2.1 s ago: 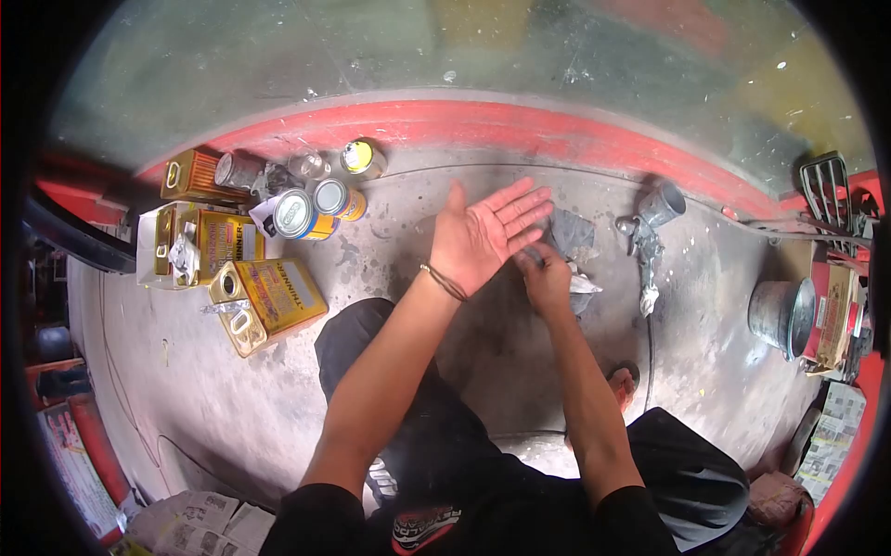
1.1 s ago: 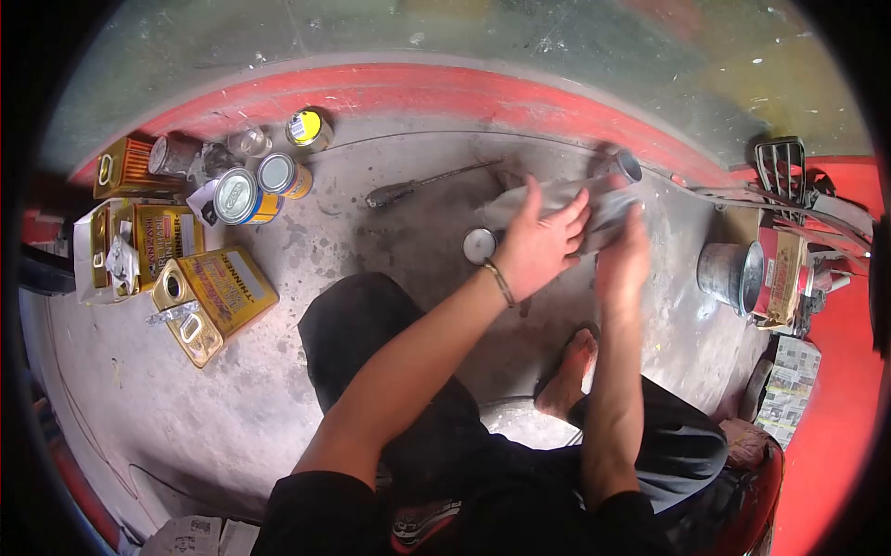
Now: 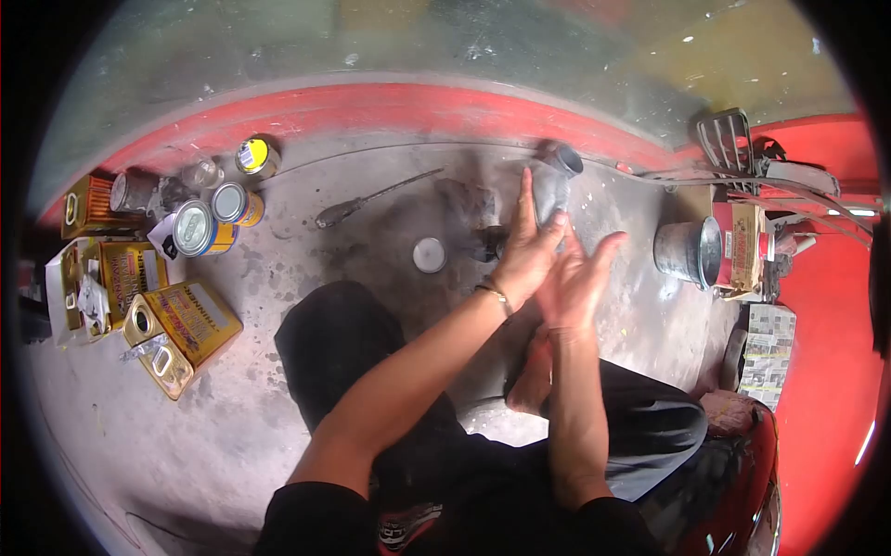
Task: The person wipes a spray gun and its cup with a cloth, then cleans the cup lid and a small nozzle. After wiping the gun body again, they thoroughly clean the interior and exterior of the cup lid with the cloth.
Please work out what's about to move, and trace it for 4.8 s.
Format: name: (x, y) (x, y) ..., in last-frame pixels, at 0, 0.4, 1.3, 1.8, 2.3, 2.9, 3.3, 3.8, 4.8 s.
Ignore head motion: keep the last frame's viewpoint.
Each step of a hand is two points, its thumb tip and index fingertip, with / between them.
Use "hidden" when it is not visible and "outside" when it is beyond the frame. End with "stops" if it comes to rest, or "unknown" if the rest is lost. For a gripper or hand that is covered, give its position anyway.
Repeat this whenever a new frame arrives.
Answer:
grey and white cloth: (548, 195) (507, 186) (502, 180) (539, 200) (519, 183) (539, 211) (552, 176) (519, 173) (482, 221)
left hand: (536, 198)/(532, 176) (499, 165)/(523, 168) (499, 175)/(519, 182) (509, 187)/(521, 191) (517, 186)/(540, 186) (502, 158)/(564, 201) (456, 154)/(562, 187) (545, 206)/(580, 214) (460, 192)/(478, 185)
right hand: (633, 239)/(546, 195) (661, 242)/(575, 180) (500, 190)/(522, 146) (499, 260)/(501, 211) (537, 199)/(559, 169) (557, 163)/(545, 177) (585, 134)/(562, 163) (569, 180)/(558, 178) (535, 292)/(531, 295)

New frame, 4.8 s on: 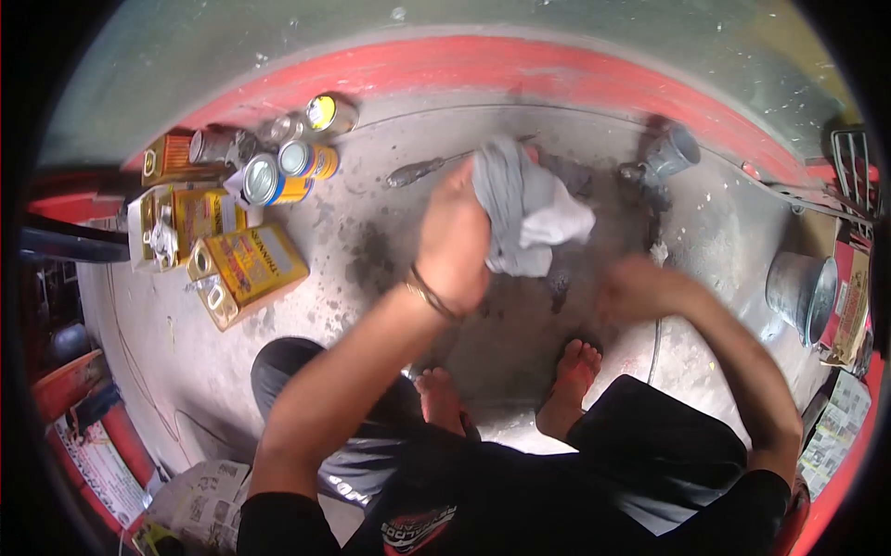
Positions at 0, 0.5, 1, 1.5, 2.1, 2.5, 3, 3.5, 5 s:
grey and white cloth: (526, 208) (406, 165) (341, 193) (401, 105) (599, 131) (513, 128) (451, 122) (366, 122) (479, 212)
round white cup lid: (506, 243) (512, 249) (311, 75) (356, 26) (440, 43) (510, 56) (432, 70) (399, 89) (461, 94)
left hand: (498, 168)/(527, 160) (374, 123)/(414, 129) (273, 156)/(367, 36) (307, 58)/(399, 4) (391, 36)/(467, 24) (498, 73)/(524, 56) (396, 15)/(420, 17) (340, 51)/(391, 34) (418, 26)/(489, 22)
right hand: (606, 305)/(603, 306) (518, 265)/(522, 262) (387, 51)/(363, 57) (365, 126)/(380, 57) (690, 67)/(673, 49) (552, 40)/(537, 51) (447, 41)/(452, 19) (352, 77)/(379, 45) (556, 38)/(509, 60)

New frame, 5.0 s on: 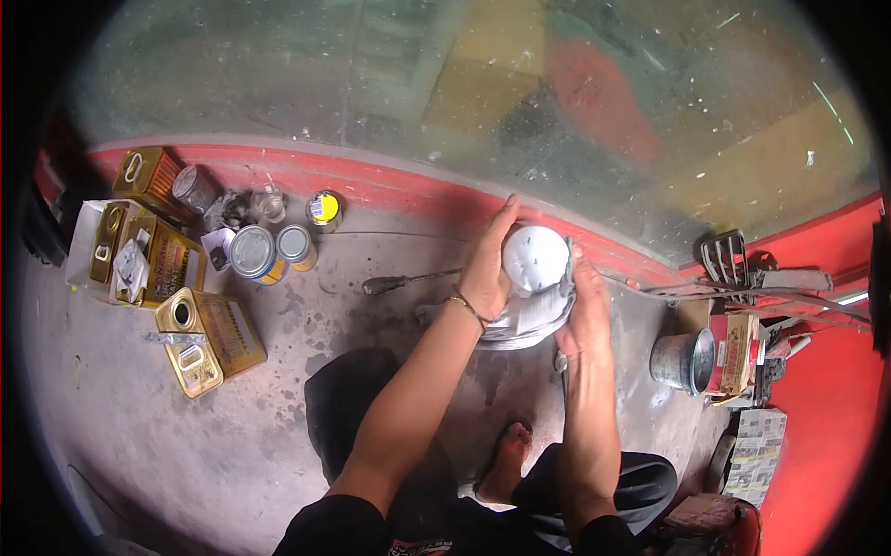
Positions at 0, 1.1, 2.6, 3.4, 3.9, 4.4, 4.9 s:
grey and white cloth: (529, 317) (551, 283) (519, 329) (529, 324) (527, 306) (526, 304) (505, 330)
round white cup lid: (535, 257) (529, 245) (526, 273) (517, 255) (522, 262) (502, 268) (498, 279)
left hand: (507, 204)/(537, 212) (499, 211)/(533, 199) (507, 241)/(539, 255) (499, 228)/(535, 236) (510, 245)/(534, 242) (485, 237)/(520, 237) (480, 246)/(503, 254)
right hand: (582, 241)/(558, 245) (586, 253)/(567, 239) (530, 301)/(527, 287) (536, 274)/(540, 263) (530, 266)/(522, 260) (541, 253)/(540, 235) (501, 277)/(506, 276)

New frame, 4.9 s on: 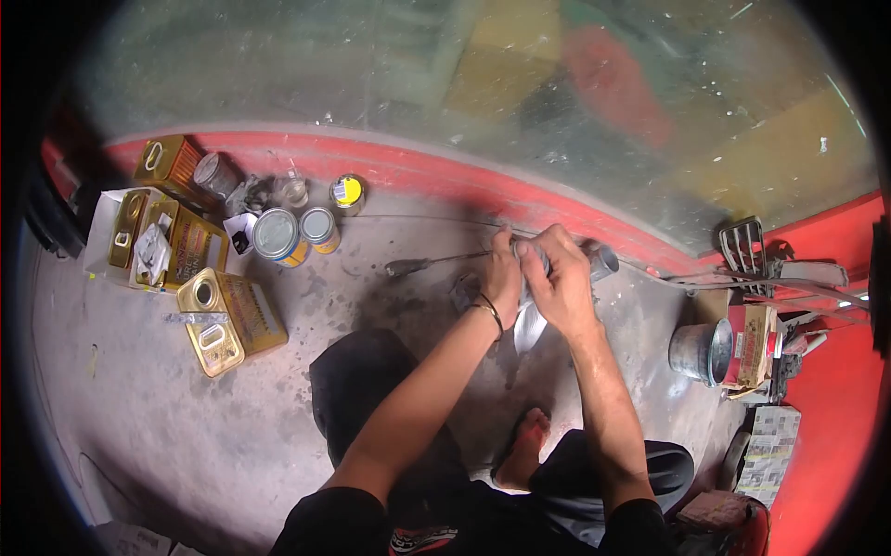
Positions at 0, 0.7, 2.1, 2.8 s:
grey and white cloth: (529, 299) (539, 291) (364, 381) (245, 334)
round white cup lid: (521, 257) (523, 252) hidden (347, 317)
left hand: (503, 223)/(525, 233) (510, 210)/(554, 212) (490, 345)/(484, 339) (343, 298)/(355, 283)
right hand: (524, 251)/(528, 251) (560, 225)/(543, 232) (164, 376)/(152, 352) (421, 274)/(413, 258)

